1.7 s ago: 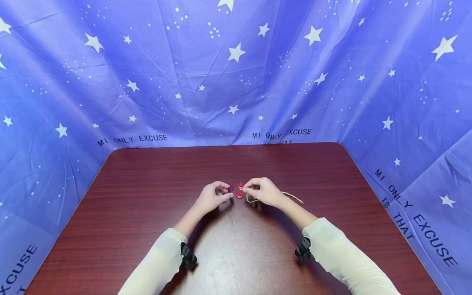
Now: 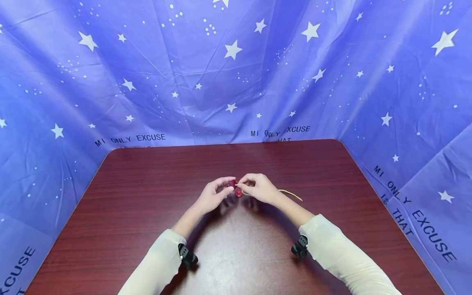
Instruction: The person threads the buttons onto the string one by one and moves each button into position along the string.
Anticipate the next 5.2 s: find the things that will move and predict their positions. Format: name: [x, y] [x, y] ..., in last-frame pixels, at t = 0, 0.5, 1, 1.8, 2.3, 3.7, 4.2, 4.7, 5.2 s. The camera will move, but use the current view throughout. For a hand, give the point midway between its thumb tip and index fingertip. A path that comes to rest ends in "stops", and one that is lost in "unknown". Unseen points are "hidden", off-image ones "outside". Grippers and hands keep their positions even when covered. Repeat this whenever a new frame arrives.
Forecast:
yellow string: [264, 194] [265, 194] [264, 194] [263, 194] [263, 194] [276, 191] [276, 190] [278, 190] [281, 191]

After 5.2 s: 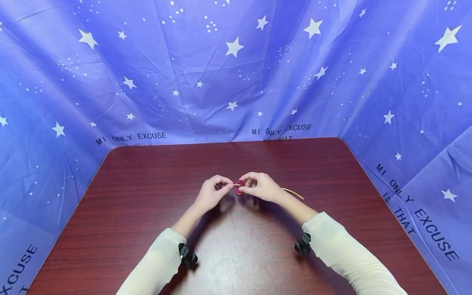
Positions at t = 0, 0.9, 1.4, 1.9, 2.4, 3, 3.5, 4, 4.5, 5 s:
yellow string: [282, 189] [256, 187] [250, 186] [251, 185] [255, 185] [255, 186] [257, 186] stops
dark maroon button: [241, 184] [248, 184] [253, 184] [257, 184] [261, 183] [261, 184] [264, 185] [267, 185] [269, 187] [271, 187]
right hand: [243, 187] [250, 188] [254, 187] [259, 186] [262, 186] [262, 187] [266, 188] [270, 189] [272, 190] [274, 190]

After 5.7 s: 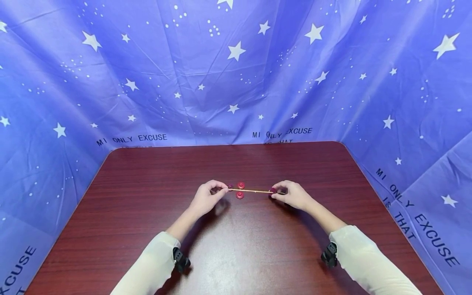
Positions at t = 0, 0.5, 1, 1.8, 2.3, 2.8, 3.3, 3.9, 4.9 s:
right hand: [276, 194] [277, 194] [279, 195] [281, 195] [281, 195] [280, 195] [279, 195] [279, 195] [259, 186]

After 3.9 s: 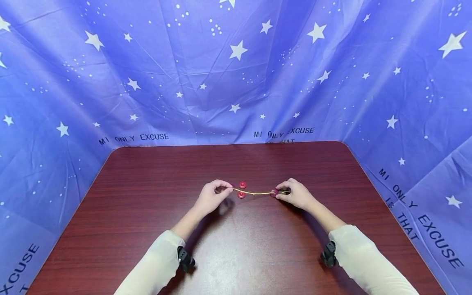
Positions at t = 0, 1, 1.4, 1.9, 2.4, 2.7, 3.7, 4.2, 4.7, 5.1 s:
left hand: [235, 190] [240, 188] [243, 189] [244, 189] [244, 189] [243, 190] [244, 195] stops
right hand: [281, 194] [260, 186] [250, 188] [244, 191] [245, 191] [247, 191] [252, 188] stops

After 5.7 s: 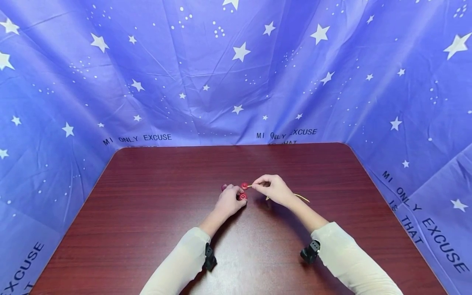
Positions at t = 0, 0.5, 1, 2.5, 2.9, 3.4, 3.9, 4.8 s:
yellow string: [271, 197] [270, 197] [271, 198] [291, 193] stops
bright red button: [243, 196] [241, 194] [244, 188] [246, 184] stops
left hand: [247, 199] [247, 196] [247, 191] [248, 184] stops

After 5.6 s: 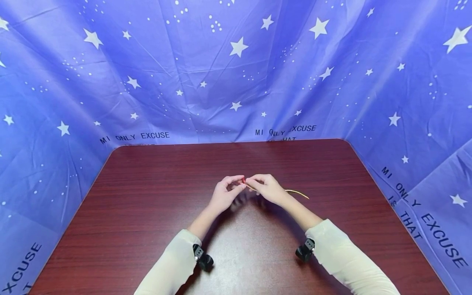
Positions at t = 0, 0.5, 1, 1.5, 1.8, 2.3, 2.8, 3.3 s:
yellow string: [285, 191] [284, 191] [284, 191] [285, 191] [285, 191] [267, 198] [286, 191] [288, 191]

